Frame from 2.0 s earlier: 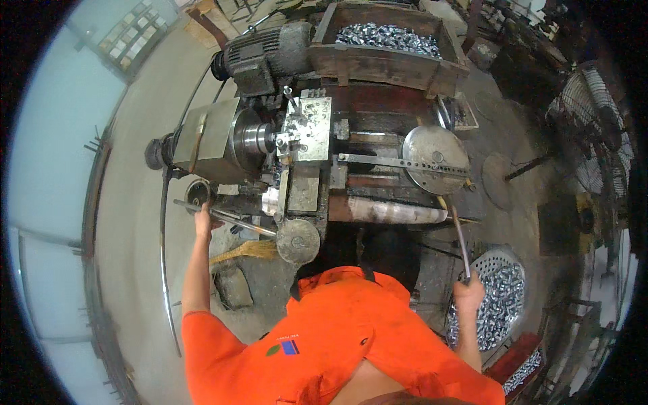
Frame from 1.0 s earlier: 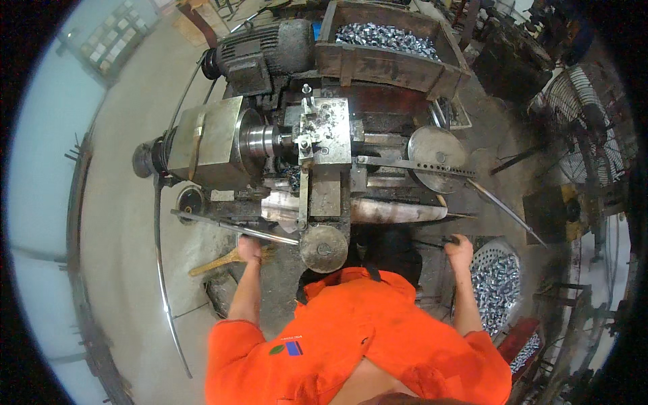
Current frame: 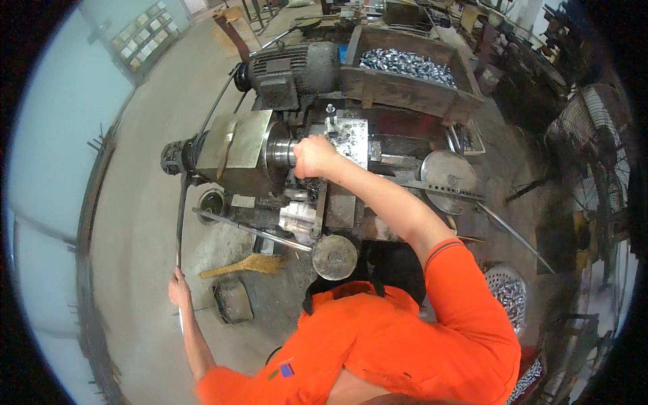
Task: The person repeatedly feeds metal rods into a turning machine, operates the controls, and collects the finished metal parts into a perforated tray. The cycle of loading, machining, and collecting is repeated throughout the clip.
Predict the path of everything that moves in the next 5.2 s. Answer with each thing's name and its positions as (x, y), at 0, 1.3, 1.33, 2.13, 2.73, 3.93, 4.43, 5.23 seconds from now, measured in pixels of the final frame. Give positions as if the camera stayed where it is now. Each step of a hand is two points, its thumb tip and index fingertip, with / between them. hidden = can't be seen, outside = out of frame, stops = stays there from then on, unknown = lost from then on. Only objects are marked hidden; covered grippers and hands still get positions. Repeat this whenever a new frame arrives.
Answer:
curved steel carriage feed lever: (518, 236) (518, 236) (518, 236) (518, 236) (518, 236) (518, 236) (518, 236) (491, 249)
long curved steel collet lever: (179, 258) (183, 240) (183, 240) (190, 235) (197, 256) (163, 253) (173, 266) (173, 266)
small shiny metal fitting: hidden hidden hidden (488, 283) (335, 147) (311, 146) (310, 153) (310, 153)
left hand: (175, 267)/(179, 278) (192, 246)/(191, 246) (192, 245)/(192, 246) (197, 247)/(196, 249) (208, 274)/(195, 268) (159, 278)/(156, 277) (253, 250)/(247, 245) (221, 212)/(226, 220)
right hand: (305, 169)/(305, 161) (480, 296)/(481, 295) (479, 294)/(480, 294) (488, 284)/(489, 285) (355, 175)/(345, 162) (308, 153)/(311, 150) (454, 192)/(449, 183) (497, 276)/(502, 273)

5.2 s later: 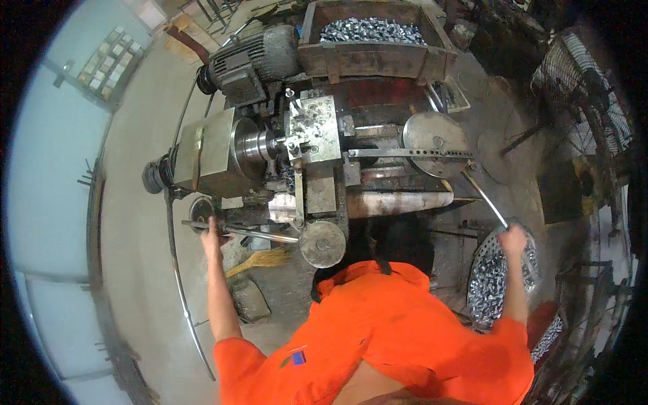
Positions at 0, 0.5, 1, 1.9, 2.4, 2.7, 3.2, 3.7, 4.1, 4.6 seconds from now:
curved steel carriage feed lever: (493, 209) (469, 225) (508, 193) (521, 190) stops
long curved steel collet lever: (179, 283) (179, 283) (179, 283) (179, 283) (179, 283) (180, 277) (186, 271) (193, 261) (193, 257) (195, 250)
small shiny metal fitting: (280, 143) (280, 143) (280, 143) (280, 143) (280, 143) (274, 141) (274, 142) (306, 96) hidden hidden
left hand: (212, 216)/(219, 223) (218, 215)/(223, 220) (218, 215)/(222, 220) (265, 241)/(257, 240) (191, 249)/(189, 244) (175, 283)/(178, 287) (183, 282)/(196, 293) (213, 286)/(208, 294) (225, 241)/(220, 235) (266, 206)/(262, 205)
right hand: (504, 236)/(509, 232) (470, 265)/(475, 261) (516, 207)/(525, 194) (463, 219)/(464, 206) (312, 145)/(306, 130) (283, 151)/(282, 146) (282, 153)/(282, 147) (310, 111)/(311, 105) (336, 158)/(330, 125) (477, 268)/(481, 265)

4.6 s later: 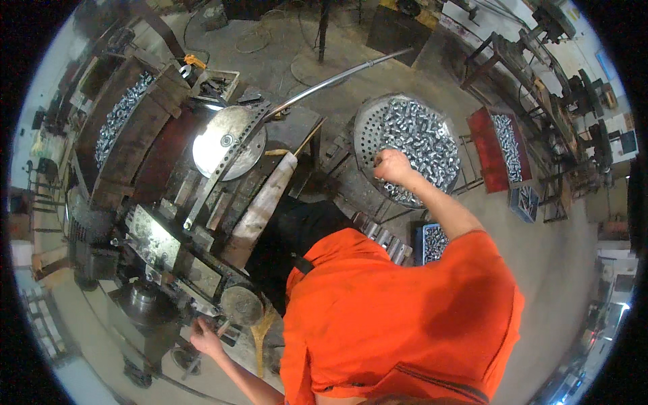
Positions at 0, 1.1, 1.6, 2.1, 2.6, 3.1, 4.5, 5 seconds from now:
curved steel carriage feed lever: (339, 77) (339, 77) (339, 77) (339, 77) (339, 77) (339, 77) (318, 155) (335, 79)
long curved steel collet lever: (187, 388) (187, 388) outside (226, 398) outside outside stops
small shiny metal fitting: hidden (261, 144) (150, 264) (149, 266) (151, 255) (156, 270) stops
left hand: (200, 319)/(200, 320) (191, 356)/(188, 355) (253, 403)/outside (251, 395)/(247, 402) outside (242, 336)/(235, 338) (192, 355)/(196, 352) (193, 350)/(198, 347)
right hand: (375, 171)/(376, 164) (276, 155)/(257, 164) (158, 277)/(155, 272) (145, 284)/(146, 273) (137, 275)/(138, 264) (244, 132)/(242, 128) (358, 181)/(355, 161) (338, 85)/(334, 65)

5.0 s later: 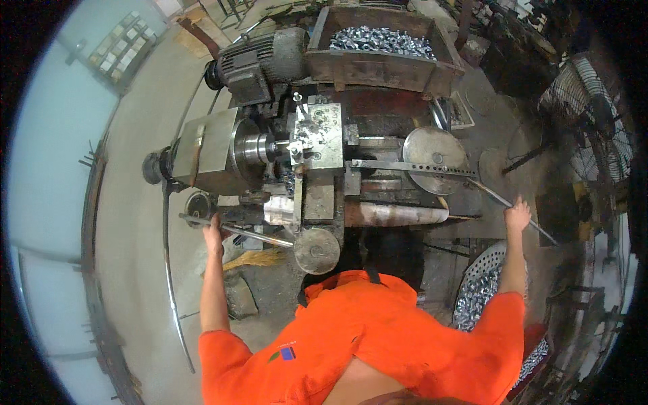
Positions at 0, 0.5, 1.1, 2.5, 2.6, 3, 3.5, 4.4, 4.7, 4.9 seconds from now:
long curved steel collet lever: (168, 275) (168, 275) (168, 275) (179, 253) (171, 248) (168, 237) stops
left hand: (214, 215)/(218, 217) (248, 241)/(237, 246) (253, 251)/(247, 251) (190, 262)/(187, 258) (180, 260)/(179, 254) (179, 246)/(182, 245) stops
right hand: (507, 211)/(518, 197) (446, 251)/(452, 235) (419, 187)/(416, 168) (402, 156)/(390, 133) (443, 193)/(435, 174) (493, 277)/(495, 274) (482, 281)/(485, 272) (476, 282)/(479, 274) (478, 275)/(480, 272) (476, 271)/(479, 269)

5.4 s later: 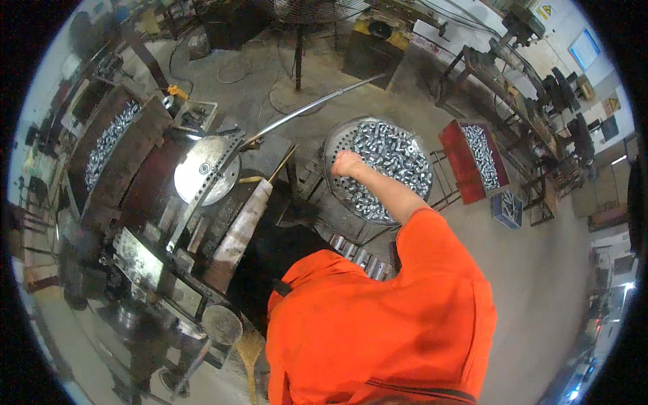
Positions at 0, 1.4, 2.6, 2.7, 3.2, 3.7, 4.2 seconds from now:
curved steel carriage feed lever: (316, 103) (316, 103) (316, 103) (316, 103) (312, 120) (293, 180) (301, 157)
small shiny metal fitting: (335, 165) (142, 277) (145, 284) stops
left hand: outside/(194, 402) outside (221, 367)/(214, 366) (218, 368)/(210, 367) (176, 381)/(185, 377) (177, 377)/(185, 371) (180, 377)/(191, 378)
right hand: (337, 168)/(342, 165) (139, 298)/(138, 294) (261, 146)/(256, 141) (274, 134)/(267, 125) (320, 125)/(319, 117) (327, 196)/(323, 183) (330, 162)/(324, 141)

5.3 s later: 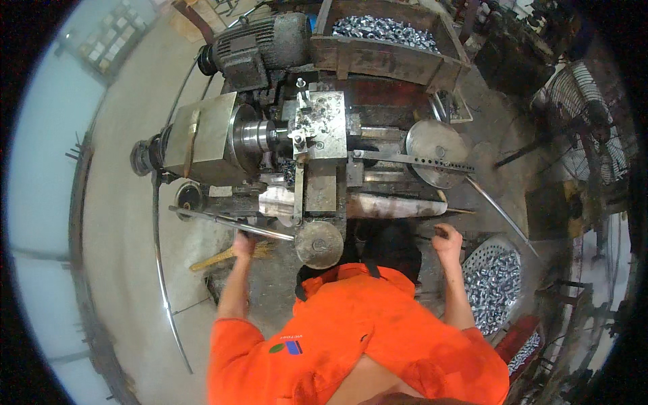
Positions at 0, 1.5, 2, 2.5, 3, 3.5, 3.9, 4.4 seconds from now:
long curved steel collet lever: (160, 268) (174, 242) (165, 245) (169, 244) (169, 244) (177, 253) (179, 250) (182, 256)
small shiny metal fitting: (282, 135) (339, 41) hidden hidden hidden hidden hidden hidden
small shiny metal fitting: hidden hidden hidden hidden hidden (479, 265) (470, 188) (284, 128)
left hand: (250, 233)/(243, 232) (184, 256)/(181, 258) (174, 271)/(175, 266) (176, 249)/(181, 245) (175, 248)/(181, 245) (183, 254)/(187, 251) (188, 254)/(189, 251) (205, 294)/(193, 294)
right hand: (438, 236)/(439, 226) (344, 71)/(344, 55) (471, 225)/(476, 210) (478, 276)/(482, 272) (477, 266)/(478, 265) (477, 265)/(482, 266) (471, 211)/(469, 199) (293, 144)/(289, 138)

